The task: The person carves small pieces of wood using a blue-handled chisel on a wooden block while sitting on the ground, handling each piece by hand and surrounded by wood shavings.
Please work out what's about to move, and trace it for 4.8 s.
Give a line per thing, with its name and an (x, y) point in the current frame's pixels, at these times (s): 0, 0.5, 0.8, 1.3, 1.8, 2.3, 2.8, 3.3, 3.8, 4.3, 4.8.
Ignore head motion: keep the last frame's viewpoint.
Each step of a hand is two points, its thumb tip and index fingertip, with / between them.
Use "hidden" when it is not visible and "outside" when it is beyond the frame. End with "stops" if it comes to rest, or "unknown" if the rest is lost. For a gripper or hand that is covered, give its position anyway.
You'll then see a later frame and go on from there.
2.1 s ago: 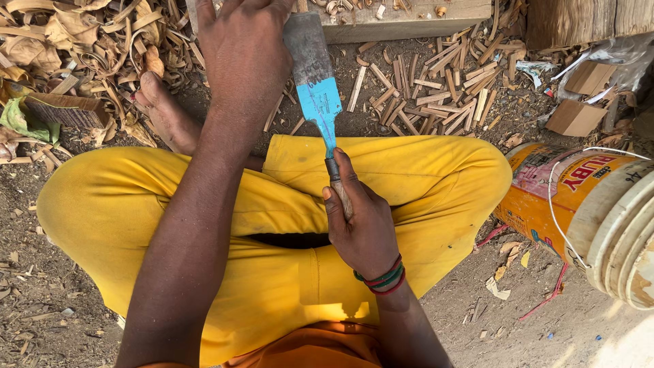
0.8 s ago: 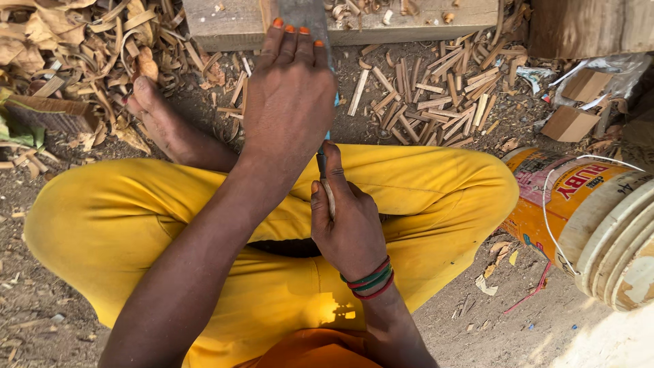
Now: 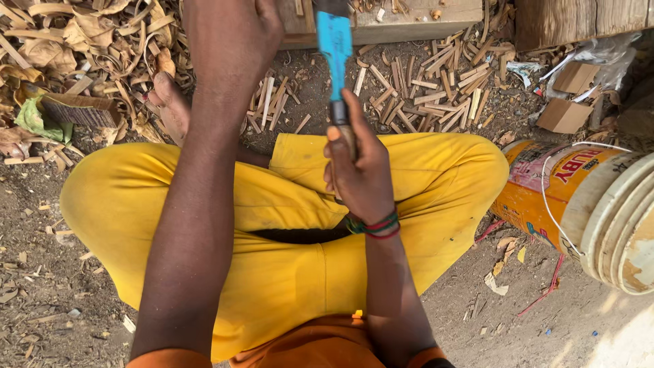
blue chisel with wooden handle: (335, 51) (339, 91) (340, 91) (339, 96) (327, 96) (324, 96) (324, 96) (322, 95) (318, 84) (319, 46) (329, 102)
small thin wooden strip: (298, 7) (306, 1) outside (309, 4) (307, 6) hidden hidden hidden hidden hidden (307, 10)
left hand: outside/(264, 9) (286, 13)/(281, 6) (286, 16)/(276, 9) (266, 15)/(277, 1) (266, 19)/(278, 3) (273, 21)/(280, 2) (273, 20)/(279, 7) (271, 14)/(277, 2) (315, 71)/(314, 41) (276, 14)/(276, 12) (268, 22)/(275, 7)
right hand: (332, 136)/(346, 95) (342, 166)/(350, 131) (342, 169)/(355, 130) (341, 172)/(351, 136) (335, 174)/(343, 133) (333, 176)/(340, 135) (333, 176)/(340, 136) (330, 176)/(337, 132) (316, 157)/(328, 113) (323, 132)/(335, 92) (337, 176)/(343, 141)

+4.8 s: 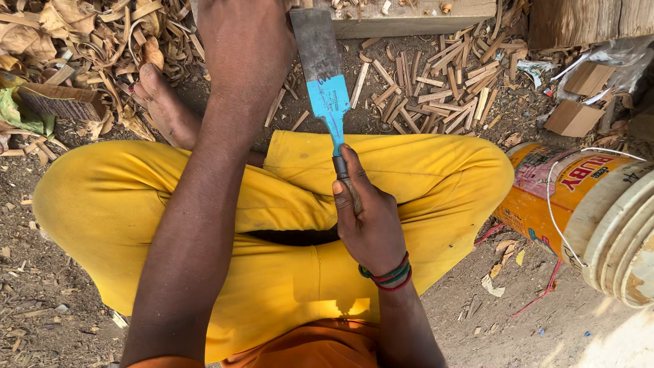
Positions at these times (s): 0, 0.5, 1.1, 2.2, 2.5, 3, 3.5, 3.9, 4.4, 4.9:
blue chisel with wooden handle: (330, 106) (326, 103) (319, 106) (323, 104) (322, 102) (315, 93) (300, 33) (342, 102) (325, 97) (307, 43)
small thin wooden strip: (308, 3) (306, 3) (305, 3) outside hidden hidden hidden outside stops
left hand: (265, 15)/outside (267, 24)/outside (270, 24)/outside (269, 15)/outside (270, 15)/(279, 1) (314, 69)/(315, 33) (295, 30)/outside (248, 14)/outside (300, 55)/(303, 32) (298, 10)/outside
right hand: (337, 186)/(345, 147) (332, 184)/(340, 144) (325, 183)/(333, 142) (329, 185)/(336, 143) (329, 185)/(337, 142) (319, 173)/(332, 131) (301, 122)/(315, 75) (346, 179)/(356, 142) (324, 181)/(333, 139) (300, 127)/(309, 78)

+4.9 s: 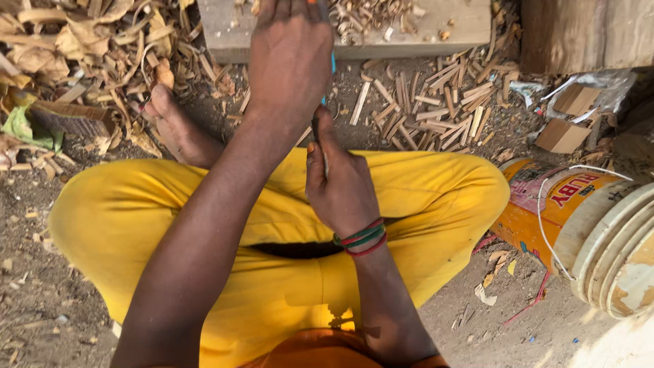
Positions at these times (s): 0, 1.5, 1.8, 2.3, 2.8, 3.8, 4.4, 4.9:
blue chisel with wooden handle: (319, 66) (321, 56) (357, 86) (333, 121) (323, 86) (344, 129) (335, 107) (327, 81)
small thin wooden strip: (309, 16) (309, 16) (309, 16) (309, 16) (315, 15) (326, 14) (328, 3) (325, 1)
left hand: (310, 35)/(306, 7) (308, 32)/(307, 14) (275, 39)/(295, 0) (298, 77)/(318, 72) (315, 56)/(315, 31) (294, 37)/(315, 17) (315, 42)/(322, 11) (317, 55)/(320, 25)
right hand: (311, 145)/(321, 99) (315, 141)/(324, 95) (348, 163)/(362, 126) (333, 199)/(342, 160) (319, 165)/(329, 122) (349, 203)/(358, 167) (334, 184)/(343, 145) (326, 162)/(332, 120)

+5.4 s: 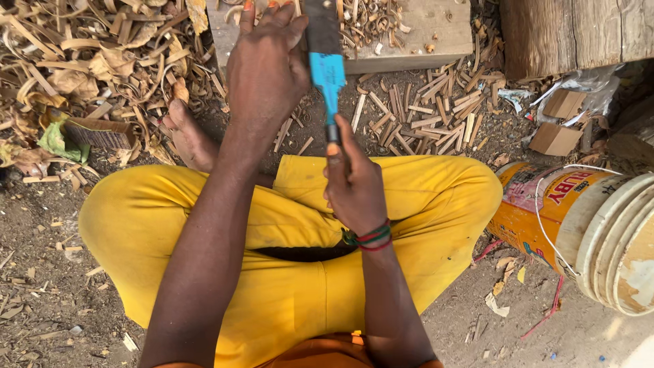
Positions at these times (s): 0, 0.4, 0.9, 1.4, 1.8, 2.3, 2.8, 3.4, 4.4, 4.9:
blue chisel with wooden handle: (329, 80) (345, 129) (319, 99) (316, 79) (365, 112) (340, 118) (340, 123) (337, 129) (325, 122) (315, 91)
small thin wooden strip: (305, 21) (301, 19) (301, 19) (302, 22) (303, 25) (303, 23) (301, 25) (299, 25) (304, 34) (304, 34)
left hand: (281, 54)/(299, 22) (265, 54)/(284, 26) (303, 69)/(303, 60) (292, 64)/(303, 35) (303, 65)/(305, 41) (302, 64)/(304, 32) (299, 65)/(300, 46) (293, 56)/(299, 44) (285, 60)/(302, 43) (294, 64)/(297, 36)
right hand: (329, 148)/(337, 117) (351, 198)/(357, 166) (323, 171)/(329, 133) (315, 145)/(320, 106) (357, 174)/(370, 142) (341, 183)/(351, 150) (342, 193)/(354, 157) (338, 198)/(350, 162) (333, 195)/(340, 153) (312, 161)/(319, 119)

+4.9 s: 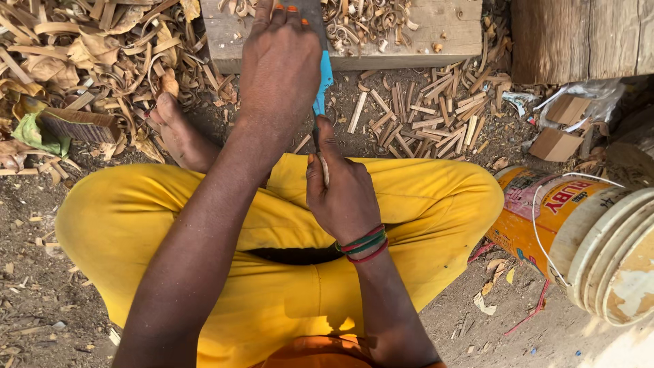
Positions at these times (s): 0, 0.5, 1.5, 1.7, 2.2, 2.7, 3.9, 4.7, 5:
blue chisel with wooden handle: (317, 80) (353, 83) (326, 110) (318, 91) (331, 84) (331, 121) (364, 98) (349, 127) (344, 126)
small thin wooden strip: (307, 14) (307, 14) (307, 14) (307, 14) (307, 14) (307, 14) (301, 14) (307, 15) (320, 19)
left hand: (294, 47)/(299, 15) (273, 36)/(275, 18) (296, 65)/(310, 57) (305, 57)/(308, 33) (269, 24)/(284, 5) (299, 68)/(320, 56) (302, 45)/(307, 18) (301, 34)/(310, 19) (280, 36)/(304, 14)
right hand: (311, 158)/(320, 112) (344, 162)/(359, 126) (325, 188)/(337, 143) (314, 171)/(325, 126) (328, 162)/(344, 120) (331, 200)/(340, 159) (349, 166)/(366, 131) (343, 200)/(360, 159) (344, 204)/(355, 164)

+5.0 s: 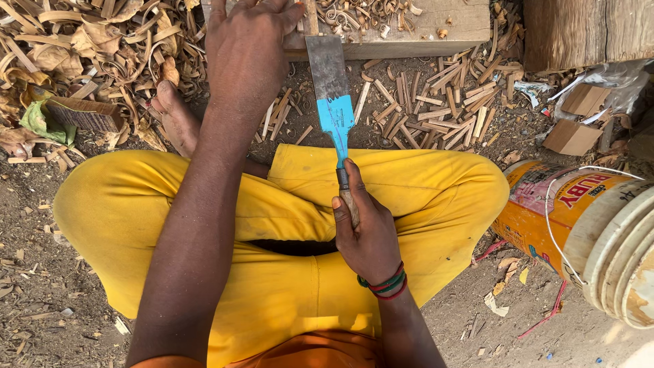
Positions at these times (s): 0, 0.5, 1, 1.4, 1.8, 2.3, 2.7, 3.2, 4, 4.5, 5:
blue chisel with wooden handle: (337, 123) (323, 115) (314, 86) (302, 63) (358, 104) (322, 115) (312, 83) (342, 74) (364, 107) (389, 120) (496, 121)
small thin wooden strip: (312, 16) (307, 13) (303, 13) (300, 13) (297, 14) (297, 14) (298, 9) (299, 3) (289, 31) hidden hidden
left hand: (274, 35)/(297, 12) (273, 35)/(297, 3) (303, 68)/(304, 47) (297, 53)/(298, 29) (256, 40)/(266, 18) (283, 69)/(307, 62) (299, 44)/(300, 32) (285, 21)/outside (294, 20)/outside (276, 103)/(281, 83) (285, 116)/(276, 107)
right hand: (338, 201)/(349, 161) (326, 199)/(336, 153) (311, 170)/(323, 121) (299, 149)/(310, 104) (345, 177)/(361, 139) (318, 197)/(330, 154) (306, 166)/(318, 118) (330, 154)/(347, 118) (353, 176)/(369, 140) (376, 191)/(387, 152) (458, 187)/(485, 152)

